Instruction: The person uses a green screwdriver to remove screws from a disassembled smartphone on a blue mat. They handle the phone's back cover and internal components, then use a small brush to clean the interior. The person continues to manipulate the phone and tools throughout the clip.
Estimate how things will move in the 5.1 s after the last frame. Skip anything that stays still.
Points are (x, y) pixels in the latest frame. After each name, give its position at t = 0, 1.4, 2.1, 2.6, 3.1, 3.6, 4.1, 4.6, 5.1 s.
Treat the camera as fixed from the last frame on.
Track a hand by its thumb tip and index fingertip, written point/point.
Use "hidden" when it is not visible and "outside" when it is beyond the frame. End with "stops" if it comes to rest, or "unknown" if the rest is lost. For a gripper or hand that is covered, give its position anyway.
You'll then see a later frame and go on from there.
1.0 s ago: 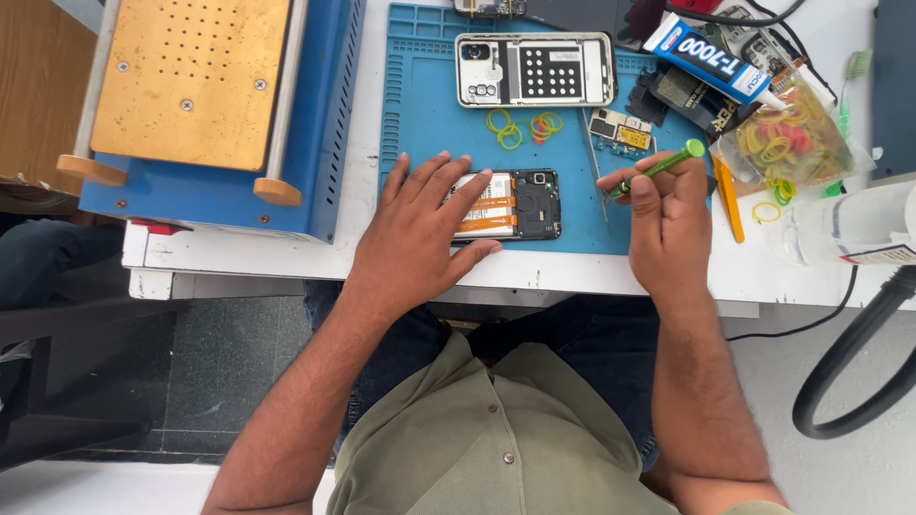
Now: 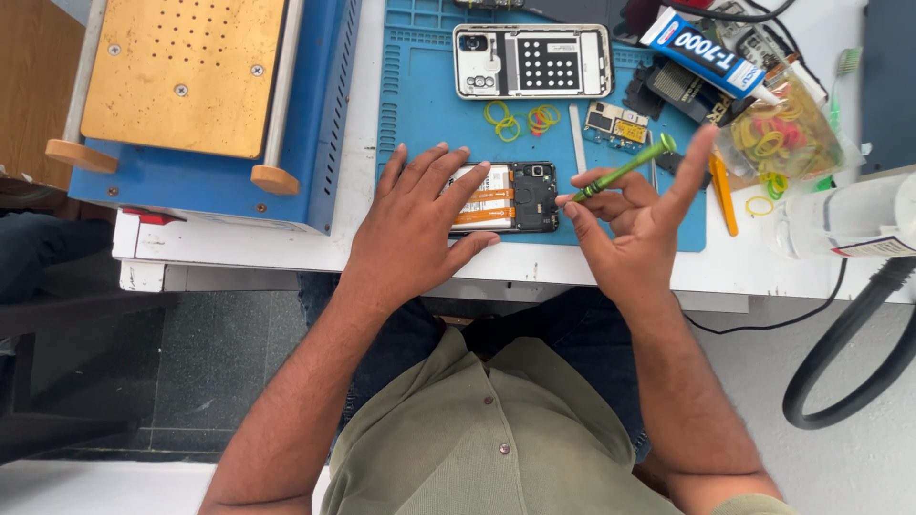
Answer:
green screwdriver: (618, 173) (592, 213) (597, 210) (604, 210) (606, 216) (605, 210) (606, 193) (612, 185) (623, 196)
left hand: (496, 241)/(480, 165) (496, 240)/(480, 165) (495, 242)/(481, 167) (497, 243)/(482, 168) (496, 244)/(481, 170) (496, 243)/(480, 169) (493, 227)/(480, 152) (494, 228)/(482, 151) (505, 232)/(506, 183)
right hand: (576, 206)/(703, 146) (565, 218)/(602, 184) (581, 218)/(625, 183) (582, 216)/(631, 173) (591, 220)/(637, 187) (580, 226)/(635, 185) (586, 212)/(624, 169) (590, 201)/(657, 144) (607, 207)/(677, 171)

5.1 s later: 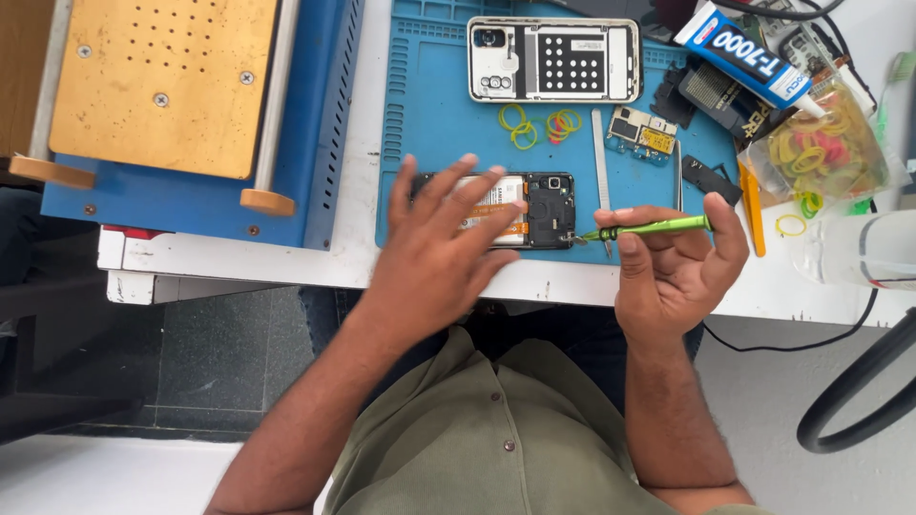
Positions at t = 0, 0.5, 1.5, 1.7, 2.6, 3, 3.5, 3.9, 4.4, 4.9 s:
green screwdriver: (647, 227) (640, 238) (588, 247) (563, 230) (577, 227) (566, 227) (574, 220) stops
left hand: (517, 259)/(520, 208) (517, 245)/(518, 238) (488, 233)/(489, 221) (488, 234)/(489, 222) (485, 241)/(495, 228) (487, 241)/(495, 223) (494, 236)/(500, 221) (499, 237)/(503, 225) (499, 242)/(503, 229) (504, 243)/(505, 233)
right hand: (628, 237)/(710, 206) (616, 245)/(696, 216) (565, 249)/(615, 208) (529, 241)/(577, 202) (571, 240)/(597, 193) (553, 232)/(592, 192) (554, 239)/(589, 192) (562, 233)/(589, 192) (568, 240)/(602, 194) (551, 236)/(613, 178)

